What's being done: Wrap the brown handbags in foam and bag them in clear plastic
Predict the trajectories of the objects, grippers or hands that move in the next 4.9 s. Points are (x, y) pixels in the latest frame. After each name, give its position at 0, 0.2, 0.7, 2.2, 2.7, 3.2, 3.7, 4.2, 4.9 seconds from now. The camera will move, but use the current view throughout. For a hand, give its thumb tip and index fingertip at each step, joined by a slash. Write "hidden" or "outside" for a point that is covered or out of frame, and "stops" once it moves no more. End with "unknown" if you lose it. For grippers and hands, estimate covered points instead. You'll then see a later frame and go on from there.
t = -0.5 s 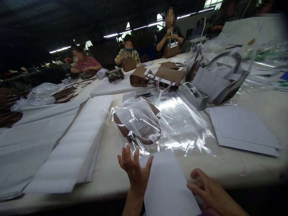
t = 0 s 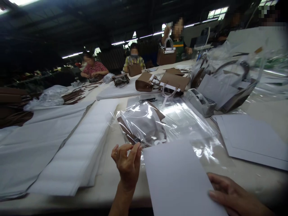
brown handbag: (142, 125) (142, 125) (142, 125) (142, 125) (142, 130) (139, 119) (141, 120) (141, 119) (147, 131)
clear plastic bag: (140, 129) (136, 128) (139, 133) (136, 131) (139, 135) (139, 128) (138, 126) (140, 126) (144, 132)
white cardboard sheet: (180, 180) (171, 161) (152, 131) (145, 119) (145, 119) (141, 112) (143, 115) (143, 114) (150, 118)
white and tan cardboard sheet: (254, 138) (254, 138) (254, 138) (244, 129) (242, 153) (239, 206) (176, 154) (164, 132) hidden
right hand: (208, 188)/(196, 180) (188, 168)/(184, 163) (162, 141)/(162, 141) (263, 127)/(285, 119) unknown

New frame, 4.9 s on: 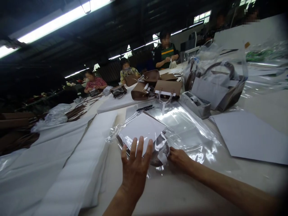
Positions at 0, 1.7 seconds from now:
brown handbag: (144, 141) (161, 164)
clear plastic bag: (143, 141) (167, 159)
left hand: (147, 156)/(153, 144) (145, 106)/(148, 111)
right hand: (169, 157)/(167, 159) (161, 107)/(169, 111)

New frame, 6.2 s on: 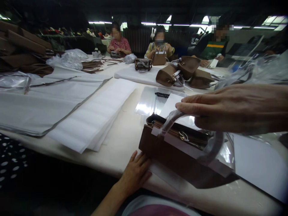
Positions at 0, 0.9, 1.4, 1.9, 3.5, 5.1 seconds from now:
brown handbag: (184, 153) (166, 160) (151, 140) hidden hidden (169, 145)
white foam sheet: (178, 108) (175, 110) (174, 113) (173, 116) (179, 113) (167, 148)
left hand: (150, 173)/(154, 163) (143, 161)/(151, 153) unknown

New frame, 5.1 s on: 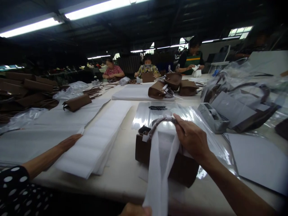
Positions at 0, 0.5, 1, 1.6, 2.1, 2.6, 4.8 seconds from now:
brown handbag: (166, 156) (166, 144) (168, 151) (165, 153) stops
white foam sheet: (161, 159) (173, 115) (161, 113) (165, 112) (170, 138) (172, 142) (170, 146)
right hand: (176, 125)/(174, 114) (176, 109)/(172, 105) unknown

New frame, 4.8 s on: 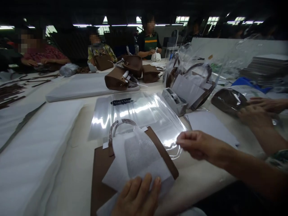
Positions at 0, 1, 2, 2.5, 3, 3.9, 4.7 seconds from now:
brown handbag: (133, 168) (133, 168) (133, 168) (133, 168) (133, 168) (138, 169) (141, 162)
white foam sheet: (137, 159) (135, 160) (140, 161) (134, 165) (131, 155) (129, 170) (130, 167)
piece of clear tape: (174, 146) (157, 183) hidden hidden hidden hidden hidden
left hand: (152, 196)/(160, 183) (150, 194)/(158, 190) (158, 208)/(161, 195) outside (110, 145)/(116, 139) outside (103, 201)/(102, 206)
right hand: (179, 139)/(182, 142) (161, 190)/(162, 186) (175, 171)/(179, 170) outside/(124, 161) (133, 167)/(126, 155) (126, 180)/(109, 164) outside

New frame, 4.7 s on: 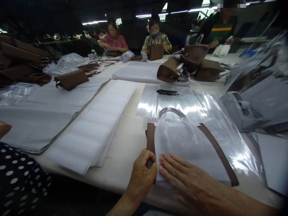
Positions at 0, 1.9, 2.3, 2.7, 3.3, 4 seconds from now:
brown handbag: (187, 153) (179, 151) stops
white foam sheet: (184, 150) (185, 149) (176, 150) (171, 148) (173, 151) (180, 155)
piece of clear tape: hidden (263, 131) (168, 164) (161, 170) hidden hidden
left hand: (155, 162)/(154, 165) (156, 170)/(162, 157) (154, 172)/(159, 153) (153, 173)/(165, 166) (153, 175)/(164, 170) (152, 174)/(167, 173)
right hand: (176, 192)/(158, 171) (268, 131)/(264, 133) (168, 169)/(171, 170) (159, 172)/(165, 174) (162, 180)/(181, 187) outside

